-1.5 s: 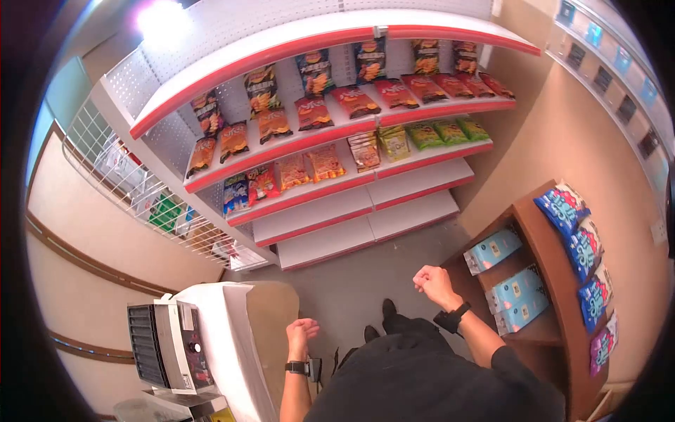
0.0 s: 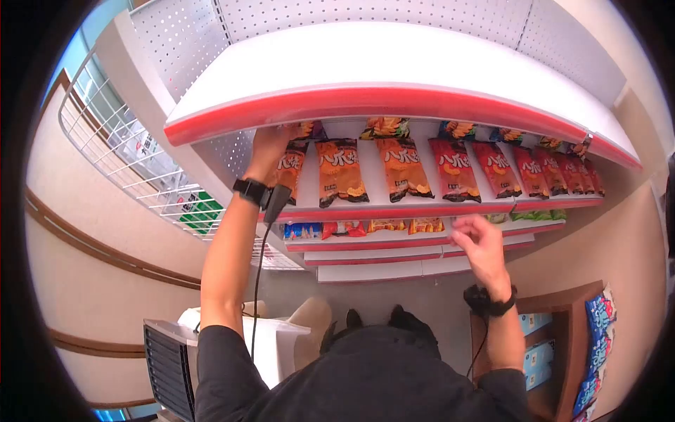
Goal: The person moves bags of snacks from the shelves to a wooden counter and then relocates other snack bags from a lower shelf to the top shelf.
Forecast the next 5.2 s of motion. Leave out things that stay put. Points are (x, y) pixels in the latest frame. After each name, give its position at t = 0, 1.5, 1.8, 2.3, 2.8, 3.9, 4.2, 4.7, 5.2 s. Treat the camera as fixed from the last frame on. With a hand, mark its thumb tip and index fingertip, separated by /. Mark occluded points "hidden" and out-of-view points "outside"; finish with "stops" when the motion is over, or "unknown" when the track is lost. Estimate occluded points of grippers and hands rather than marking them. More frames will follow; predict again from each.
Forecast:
purple and black Lay's chip bag: (306, 130) (337, 159) (339, 160) (302, 166) (304, 161) (303, 167) stops
yellow and black Lay's chip bag: (385, 128) (415, 157) (418, 160) (380, 160) stops
blue and black Lay's chip bag: (458, 130) (458, 130) (458, 130) (458, 130) (462, 134) (461, 171) (450, 181) (445, 206) (471, 228)
blue and black Lay's chip bag: (506, 135) (506, 135) (506, 135) (506, 135) (506, 135) (506, 135) (511, 137) (519, 141) (528, 146)
left hand: (296, 125)/(292, 117) (323, 132)/(334, 129) (322, 134)/(332, 132) (300, 153)/(284, 144) (298, 156)/(271, 138) (443, 186)/(426, 158) (457, 201)/(449, 188) (451, 231)/(446, 214) (475, 242)/(470, 231)
right hand: (456, 231)/(456, 224) (437, 120)/(430, 121) (433, 135)/(431, 144) (389, 142)/(398, 147) (467, 119)/(474, 113) (488, 146)/(482, 142) (504, 147)/(499, 148) (523, 114)/(527, 105) (546, 125)/(543, 120)

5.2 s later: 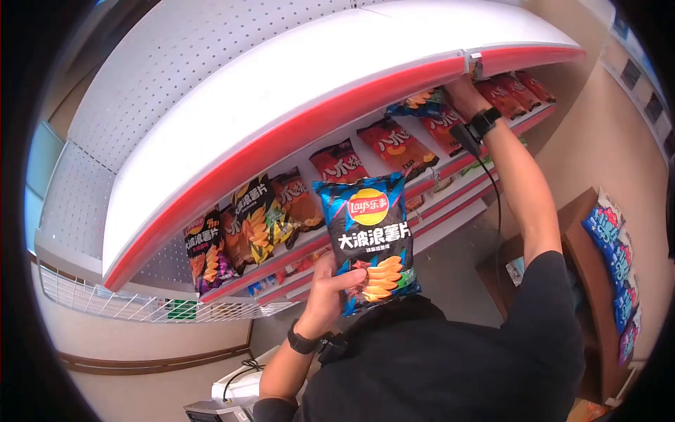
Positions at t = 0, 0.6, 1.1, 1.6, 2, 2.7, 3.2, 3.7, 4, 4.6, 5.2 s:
blue and black Lay's chip bag: (369, 243) (335, 338) (350, 340) (437, 257) (483, 209) (495, 218) (477, 229) (469, 218) (472, 204) (502, 194) (524, 221)
blue and black Lay's chip bag: (419, 103) (376, 154) stops
yellow and black Lay's chip bag: (463, 77) (463, 77) (463, 77) (463, 77) (458, 86) (450, 104) (435, 130) stops
purple and black Lay's chip bag: hidden (505, 68) (505, 68) (505, 68) (505, 68) (505, 68) (505, 68) hidden hidden hidden (533, 128)
left hand: (360, 271)/(360, 254) (337, 344)/(338, 332) (345, 347)/(344, 334) (427, 291)/(416, 269) (480, 242)/(460, 226) (481, 244)/(470, 234) (464, 258)/(453, 244) (466, 250)/(447, 237) (474, 233)/(450, 223) (497, 220)/(478, 206) (506, 246)/(492, 219)
right hand: (432, 67)/(428, 61) (380, 142)/(400, 138) (402, 124)/(418, 113) (476, 56)/(476, 46) (469, 43)/(465, 36) (459, 78)/(455, 77) (454, 82)/(461, 84) (496, 39)/(494, 33) (500, 35)/(498, 27) (513, 61)/(511, 52) (572, 146)/(577, 141)

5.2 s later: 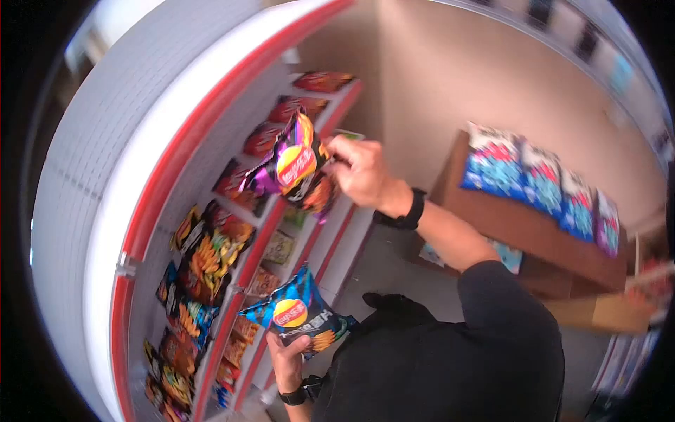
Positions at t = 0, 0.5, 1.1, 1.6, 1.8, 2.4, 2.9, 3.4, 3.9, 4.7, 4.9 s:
blue and black Lay's chip bag: (298, 316) (377, 333) (470, 323) (580, 273) (590, 266) (601, 261) (639, 234) (634, 231) (637, 227) (635, 233) (635, 233)
purple and black Lay's chip bag: (296, 167) (476, 263) (550, 258) (612, 263) (620, 274) (633, 270) (650, 238) (646, 241) (642, 238) (640, 244) (640, 244)
left hand: (308, 337)/(288, 311) (379, 359)/(373, 334) (482, 345)/(471, 324) (594, 285)/(586, 267) (603, 278)/(597, 255) (612, 266)/(603, 256) (648, 238)/(643, 230) (642, 236)/(635, 222) (640, 253)/(644, 232) (618, 293)/(614, 278) (568, 341)/(559, 329)
right hand: (330, 166)/(330, 155) (487, 267)/(493, 267) (563, 260)/(567, 258) (621, 263)/(623, 263) (628, 276)/(630, 275) (641, 269)/(643, 269) (649, 243)/(655, 233) (647, 259)/(652, 241) (646, 245)/(650, 234) (621, 272)/(621, 263) (576, 322)/(574, 314)

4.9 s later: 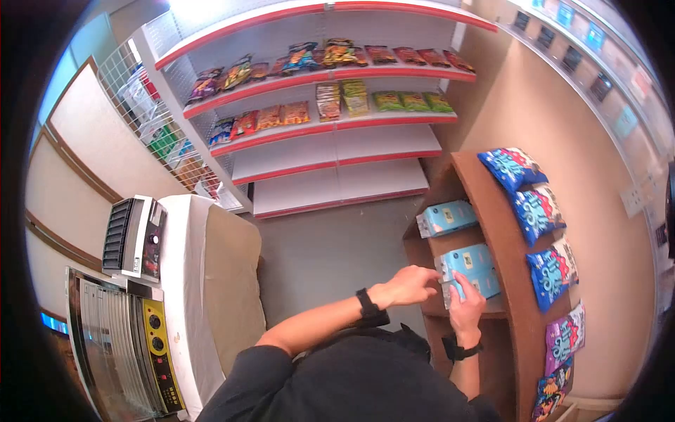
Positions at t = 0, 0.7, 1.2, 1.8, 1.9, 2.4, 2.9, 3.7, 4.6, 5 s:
blue and black Lay's chip bag: (302, 58) (302, 58) (302, 58) (308, 58) (305, 57) (331, 83) (429, 130) (496, 153) (565, 241) (558, 243)
yellow and black Lay's chip bag: (340, 53) (340, 53) (340, 53) (337, 49) (338, 43) (411, 107) (507, 171) (535, 177) stops
left hand: (434, 294)/(439, 276) (309, 169)/(306, 158) (294, 74)/(285, 52) (296, 67)/(303, 50) (294, 64)/(300, 51) (309, 86)/(318, 75) (404, 121)/(420, 117) (482, 143)/(498, 142) (489, 178)/(505, 171) (438, 152)/(444, 145)
right hand: (455, 288)/(460, 276) (355, 145)/(364, 120) (343, 65)/(341, 40) (342, 58)/(340, 43) (343, 54)/(342, 40) (405, 120)/(407, 100) (494, 185)/(506, 166) (522, 188)/(541, 179) (558, 232)/(569, 240) (494, 170)/(504, 163)

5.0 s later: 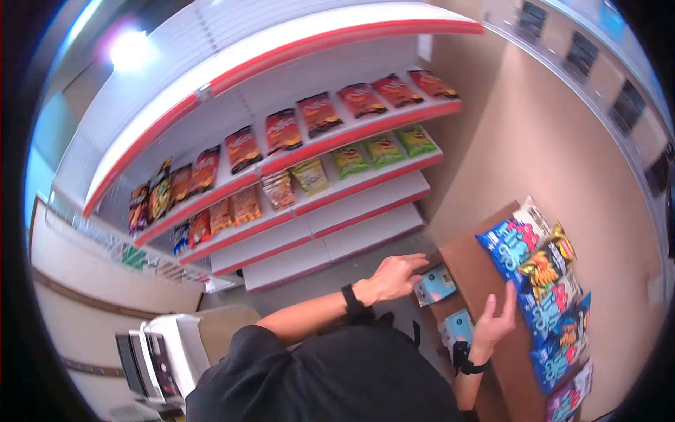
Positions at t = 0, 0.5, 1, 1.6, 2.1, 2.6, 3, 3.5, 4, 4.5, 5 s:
purple and black Lay's chip bag: (138, 208) (138, 208) (138, 208) (135, 209) (131, 212) (233, 270) (359, 368) (447, 397) (523, 381) (530, 380) (526, 402)
yellow and black Lay's chip bag: (160, 191) (160, 191) (160, 191) (162, 189) (167, 201) (275, 279) (388, 376) (488, 412) (573, 382) (567, 373) (567, 373)
left hand: (418, 280)/(426, 263) (334, 261)/(334, 243) (157, 229)/(151, 222) (133, 217)/(130, 219) (132, 230)/(132, 225) (221, 294)/(226, 279) (331, 383)/(342, 369) (421, 407)/(435, 394) (503, 388)/(510, 379) (514, 390)/(521, 374) (510, 418)/(518, 403)
right hand: (495, 298)/(511, 284) (405, 281)/(409, 266) (235, 246)/(240, 236) (157, 195)/(169, 190) (167, 213)/(172, 207) (270, 304)/(276, 299) (377, 400)/(385, 398) outside (559, 409)/(560, 406) (534, 400)/(538, 394) (517, 417)/(520, 406)

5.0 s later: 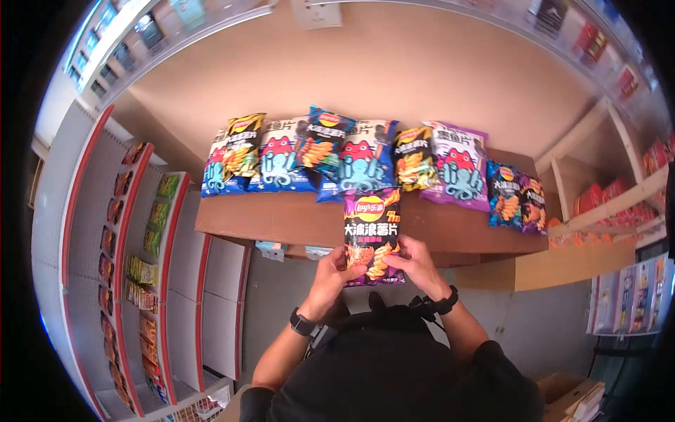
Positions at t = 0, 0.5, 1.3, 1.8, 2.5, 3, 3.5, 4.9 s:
purple and black Lay's chip bag: (372, 236) (474, 159) (478, 148) (478, 148) (478, 148) hidden hidden hidden
orange snack bag: (116, 379) (116, 379) (116, 379) (116, 379) (116, 379) (116, 379) (116, 379) (112, 400)
left hand: (366, 269)/(363, 247) (362, 267)/(362, 254) (308, 294)/(310, 286) (308, 308)/(310, 301) (228, 400)/(230, 393) outside/(213, 420) outside/(169, 421) (129, 401)/(127, 400)
right hand: (386, 257)/(384, 244) (485, 187)/(482, 177) (472, 198)/(486, 178) (420, 255)/(420, 257) (233, 351)/(248, 354) (180, 375)/(184, 373) (141, 381)/(141, 376) (121, 388)/(119, 384)

